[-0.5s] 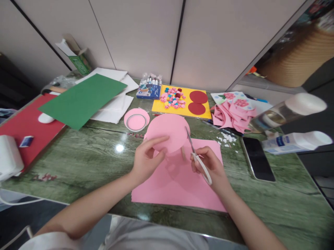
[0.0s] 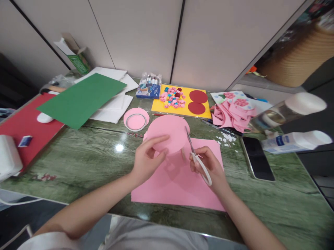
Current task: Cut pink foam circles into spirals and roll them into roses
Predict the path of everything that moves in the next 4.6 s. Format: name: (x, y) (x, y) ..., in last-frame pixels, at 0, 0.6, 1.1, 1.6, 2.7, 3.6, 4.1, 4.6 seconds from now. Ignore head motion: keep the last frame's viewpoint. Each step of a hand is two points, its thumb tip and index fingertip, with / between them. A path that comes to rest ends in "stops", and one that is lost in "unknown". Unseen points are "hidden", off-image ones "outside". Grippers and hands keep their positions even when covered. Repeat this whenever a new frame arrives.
left hand: (166, 150)/(167, 138) (164, 149)/(166, 137) (165, 148)/(164, 135) (166, 150)/(166, 137) (163, 144)/(162, 131) (165, 147)/(164, 134) stops

